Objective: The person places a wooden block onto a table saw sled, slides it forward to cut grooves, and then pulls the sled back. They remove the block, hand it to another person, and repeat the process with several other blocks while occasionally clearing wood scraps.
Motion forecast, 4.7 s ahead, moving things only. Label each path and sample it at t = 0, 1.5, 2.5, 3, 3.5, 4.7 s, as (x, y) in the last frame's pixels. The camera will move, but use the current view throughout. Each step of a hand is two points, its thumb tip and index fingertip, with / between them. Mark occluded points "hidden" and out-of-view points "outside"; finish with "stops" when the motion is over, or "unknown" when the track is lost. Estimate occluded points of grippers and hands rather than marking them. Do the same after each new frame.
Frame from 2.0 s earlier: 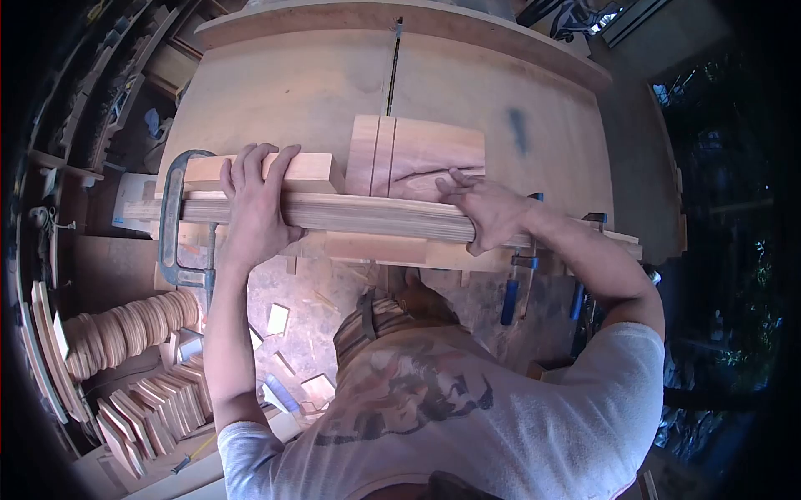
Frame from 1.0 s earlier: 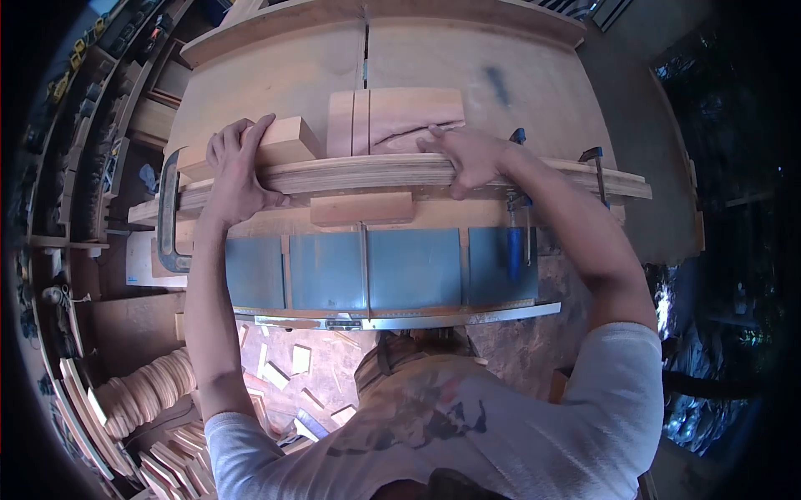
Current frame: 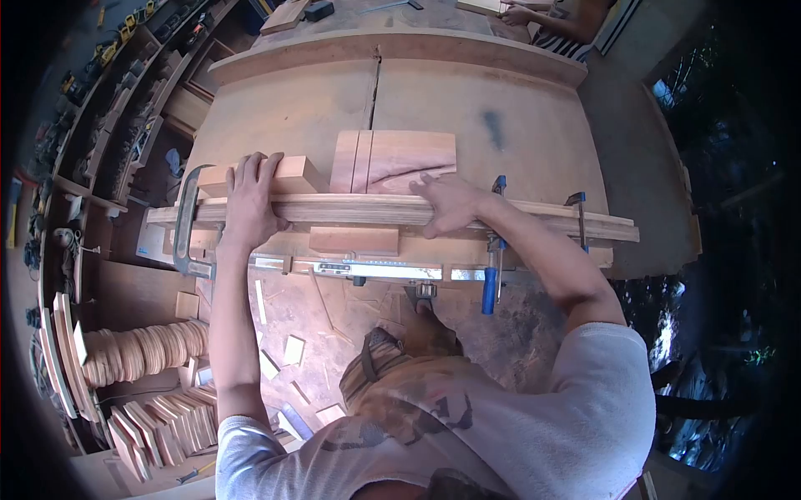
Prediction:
plywood table saw sled with clamped fence: (382, 140) (386, 159) (387, 69) (385, 120) (384, 153) (383, 166)
grooved wooden block with dark crack: (394, 165) (392, 180) (404, 61) (398, 131) (397, 189) (585, 100)
left hand: (283, 226)/(280, 154) (278, 245)/(277, 171) (311, 97)/(320, 43) (291, 184)/(292, 116) (281, 260)/(271, 190) (282, 259)/(274, 187)
right hand: (432, 234)/(417, 184) (426, 250)/(408, 212) (422, 101)/(417, 87) (419, 192)/(415, 164) (418, 191)/(442, 156) (611, 132)/(623, 117)

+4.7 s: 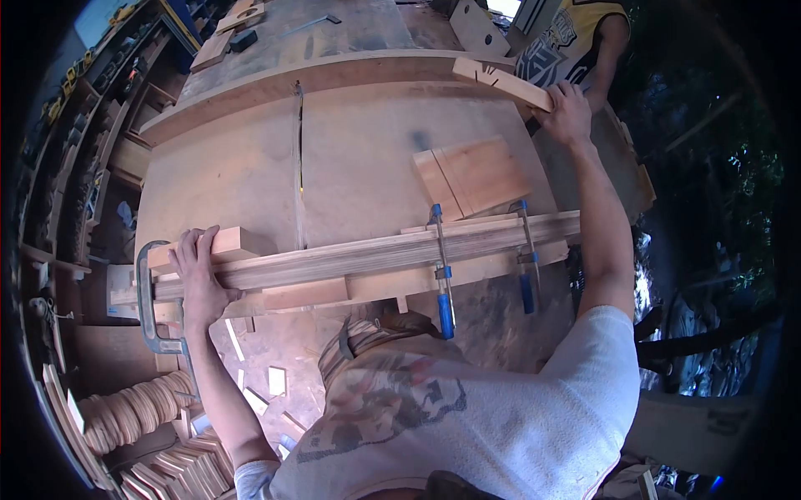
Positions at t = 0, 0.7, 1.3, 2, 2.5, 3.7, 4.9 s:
plain light grooved wooden block: (472, 179) (458, 170) (459, 125) (299, 187) (291, 191) (308, 209) (298, 217)
left hand: (237, 296)/(215, 228) (315, 253)/(273, 199) (417, 168)/(378, 152) (243, 269)/(221, 242) (244, 246)/(224, 227) (243, 244)/(224, 227) (222, 281)/(211, 219)
right hand: (537, 110)/(547, 93) (474, 171)/(502, 157) (475, 141)/(491, 116) (402, 196)/(367, 180) (386, 199)/(354, 193) (364, 202)/(358, 171) (395, 270)/(379, 232)

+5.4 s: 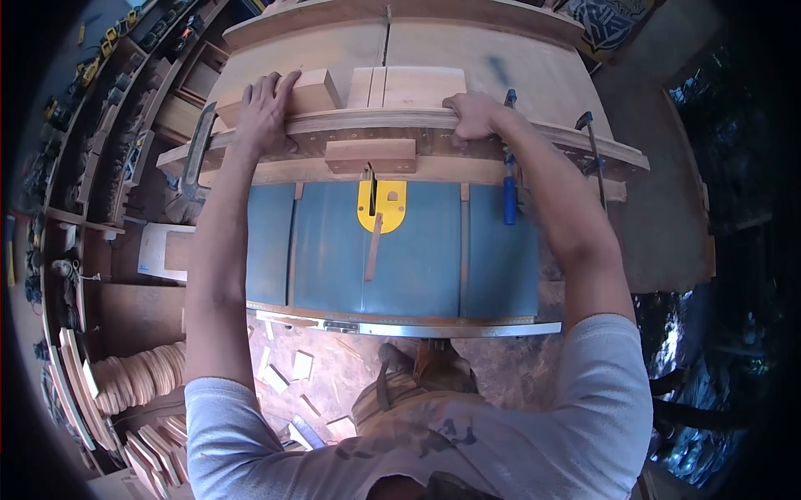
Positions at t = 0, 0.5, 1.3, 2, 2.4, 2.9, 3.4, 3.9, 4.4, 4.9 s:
plywood table saw sled with clamped fence: (390, 77) (383, 146) (383, 188) stops
plain light grooved wooden block: (407, 90) (401, 182) (404, 229) (403, 222) (409, 225) (415, 219) (411, 220) (413, 218) (413, 218) (407, 222)
left hand: (288, 143)/(297, 69) (272, 251)/(265, 180) (324, 244)/(318, 242) (327, 248)/(328, 248) (325, 248)/(333, 244) (325, 247)/(333, 238) (325, 247)/(334, 238) (323, 246)/(332, 237) (323, 247)/(334, 237) (324, 248)/(326, 241)
right hand: (463, 143)/(452, 117) (465, 255)/(459, 223) (462, 307)/(464, 271) (462, 312)/(454, 252) (493, 233)/(495, 192) (475, 231)/(475, 217) (467, 232)/(473, 227) (470, 248)/(471, 238) stops

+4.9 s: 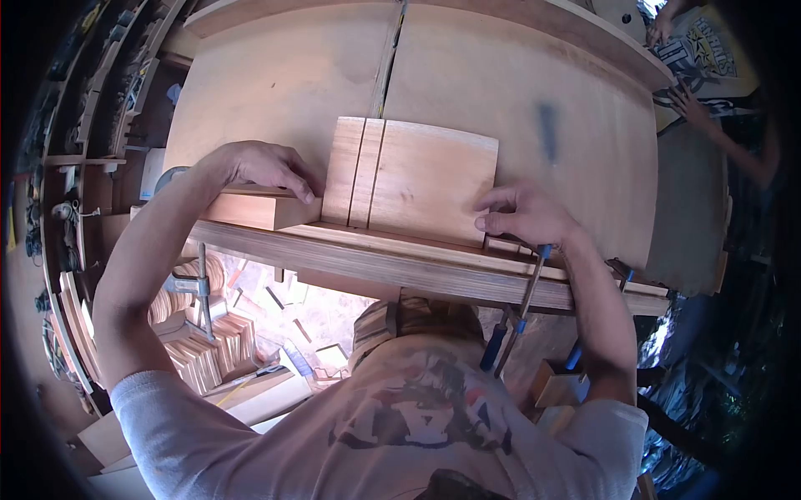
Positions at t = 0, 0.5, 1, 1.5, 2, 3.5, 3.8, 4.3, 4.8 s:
plain light grooved wooden block: (409, 182) (412, 177) (411, 171) (409, 185) (410, 165) (598, 136) (569, 139) (561, 152) (559, 150)
right hand: (480, 223)/(480, 208) (481, 214)/(485, 163) (482, 214)/(488, 169) (480, 220)/(493, 175) (479, 206)/(493, 167) (665, 221)/(656, 193) (621, 177)/(660, 154) (614, 181)/(643, 163) (615, 177)/(643, 160)

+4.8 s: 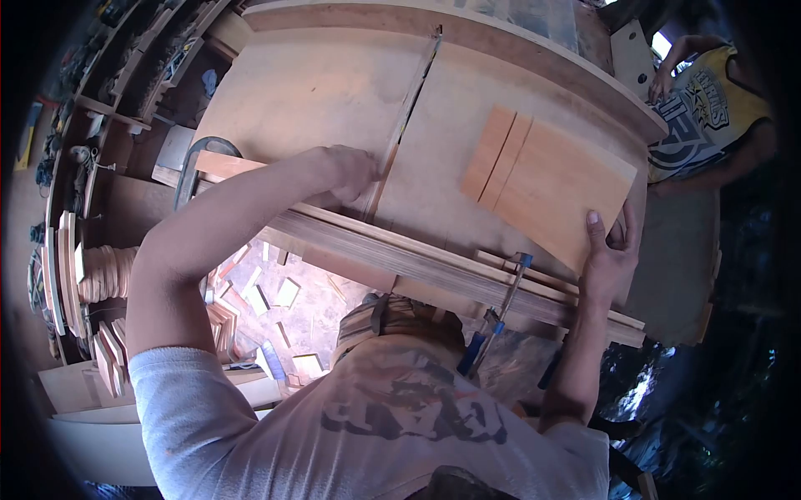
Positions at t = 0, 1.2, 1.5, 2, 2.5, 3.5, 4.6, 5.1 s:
plywood table saw sled with clamped fence: (400, 150) (400, 150) (400, 150) (400, 150) (400, 150) (407, 122) (401, 156) (401, 156)
plain light grooved wooden block: (548, 185) (546, 180) (548, 185) (549, 181) (554, 209) (578, 177) (572, 233) (568, 223)
left hand: (347, 189)/(367, 180) (354, 164)/(381, 165) (354, 169)/(387, 164) (360, 158)/(376, 148) (267, 217)/(257, 188) (288, 152)/(274, 123) (313, 294)/(320, 288) (338, 278)/(357, 265)
right hand: (594, 211)/(623, 200) (595, 209)/(620, 199) (597, 210)/(621, 202) (595, 210)/(620, 201) (592, 250)/(619, 254) (584, 240)/(629, 256) (569, 288)/(598, 289) (566, 290)/(594, 286)

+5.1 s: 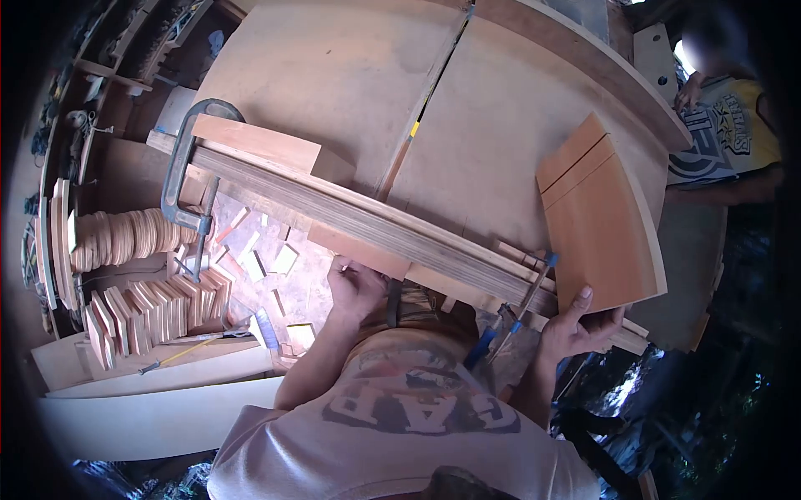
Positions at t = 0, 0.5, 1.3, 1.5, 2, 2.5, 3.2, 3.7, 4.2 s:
plain light grooved wooden block: (598, 219) (598, 223) (607, 226) (610, 226) (606, 230) (551, 179) (439, 169) (436, 172) (443, 162)
left hand: (347, 252)/(367, 239) (338, 256)/(369, 237) (353, 148)/(377, 134) (364, 167)/(402, 139) (404, 107)/(409, 90) (358, 193)/(359, 121) (306, 125)/(305, 123) (335, 143)/(337, 142) (338, 173)/(353, 161)
right hand: (591, 288)/(615, 287) (590, 294)/(616, 294) (594, 292)/(617, 291) (593, 293)/(617, 291) (595, 304)/(623, 297) (583, 305)/(631, 271) (489, 200)/(498, 201) (517, 165)/(531, 150) (510, 180)/(517, 147)

